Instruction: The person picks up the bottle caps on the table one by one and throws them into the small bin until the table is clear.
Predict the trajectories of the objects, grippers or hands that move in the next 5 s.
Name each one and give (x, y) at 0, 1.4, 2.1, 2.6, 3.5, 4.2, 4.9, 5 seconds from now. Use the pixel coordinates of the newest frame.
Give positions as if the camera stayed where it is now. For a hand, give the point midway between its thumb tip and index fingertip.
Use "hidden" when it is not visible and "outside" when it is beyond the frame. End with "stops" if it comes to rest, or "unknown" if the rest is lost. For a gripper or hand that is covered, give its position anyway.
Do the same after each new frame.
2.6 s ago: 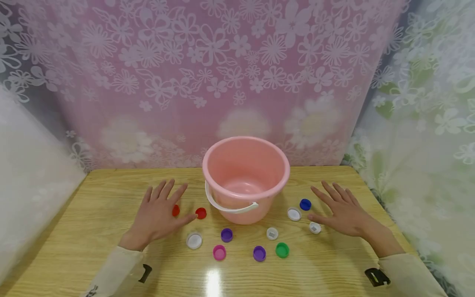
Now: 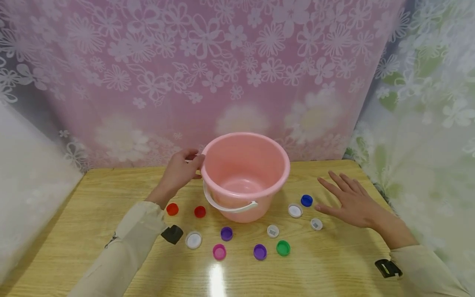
blue bottle cap: (307, 200) (307, 200) (306, 202) (306, 203) (310, 201) (316, 173) (268, 153) (259, 157)
left hand: (207, 153) (214, 154) (213, 154) (214, 155) (214, 155) (213, 159) (215, 158) (217, 157)
right hand: (323, 192) (307, 200) (307, 202) (308, 203) (310, 201) (317, 173) (271, 154) (261, 159)

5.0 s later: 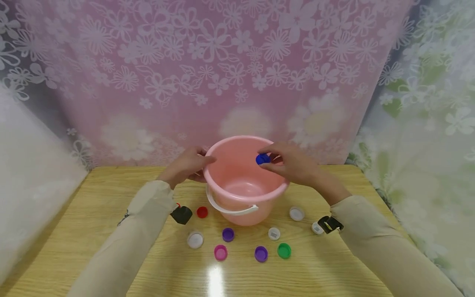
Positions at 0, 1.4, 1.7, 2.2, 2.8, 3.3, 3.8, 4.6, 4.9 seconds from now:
blue bottle cap: (263, 159) (250, 172) (243, 194) stops
small white printed bottle cap: (317, 229) (317, 229) (317, 229) (317, 229) (317, 229) (317, 229) (317, 227) (322, 213) (325, 186)
right hand: (264, 161) (253, 175) (253, 174) (277, 154) (325, 189) (318, 218) (318, 227) (322, 213) (324, 186)

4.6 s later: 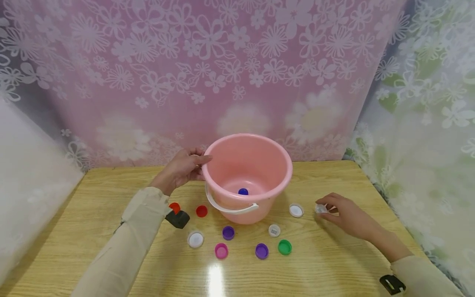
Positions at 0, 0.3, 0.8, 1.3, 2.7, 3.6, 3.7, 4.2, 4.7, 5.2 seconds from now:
small white printed bottle cap: (321, 209) (323, 182) (304, 146) (264, 148) (260, 185) stops
right hand: (321, 208) (323, 182) (306, 147) (265, 150) (256, 161) (310, 159) (310, 168) (294, 208) stops

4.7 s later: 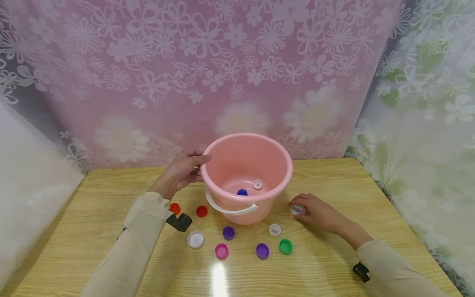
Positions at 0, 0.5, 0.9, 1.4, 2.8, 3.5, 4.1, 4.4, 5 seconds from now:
plain white bottle cap: (298, 210) (298, 210) (303, 201) (311, 156) (258, 146) (236, 185) stops
right hand: (296, 211) (296, 211) (301, 200) (309, 158) (258, 147) (255, 150) (264, 136) (277, 145) (302, 178)

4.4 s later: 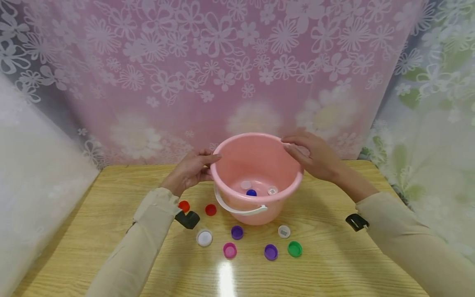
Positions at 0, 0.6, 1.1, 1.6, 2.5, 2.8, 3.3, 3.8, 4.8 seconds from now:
green bottle cap: (295, 249) (295, 249) (295, 249) (295, 250) (298, 252) (311, 223) (334, 153) (303, 140) (267, 162)
right hand: (288, 145) (314, 180) (302, 236) (293, 254) (299, 255) (312, 228) (336, 159) (305, 143) (268, 166)

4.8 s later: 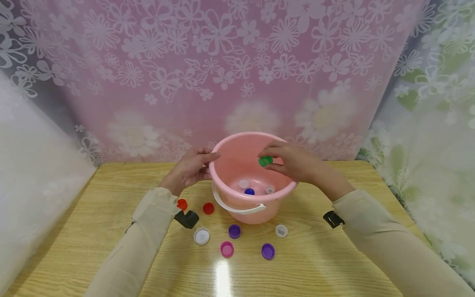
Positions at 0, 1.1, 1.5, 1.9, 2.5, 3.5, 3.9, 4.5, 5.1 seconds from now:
small white printed bottle cap: (281, 231) (281, 231) (281, 231) (281, 231) (282, 233) (300, 219) (327, 174) (296, 149) (271, 160)
right hand: (266, 165) (296, 152) (313, 183) (295, 227) (282, 234) (299, 220) (325, 176) (294, 151) (270, 161)

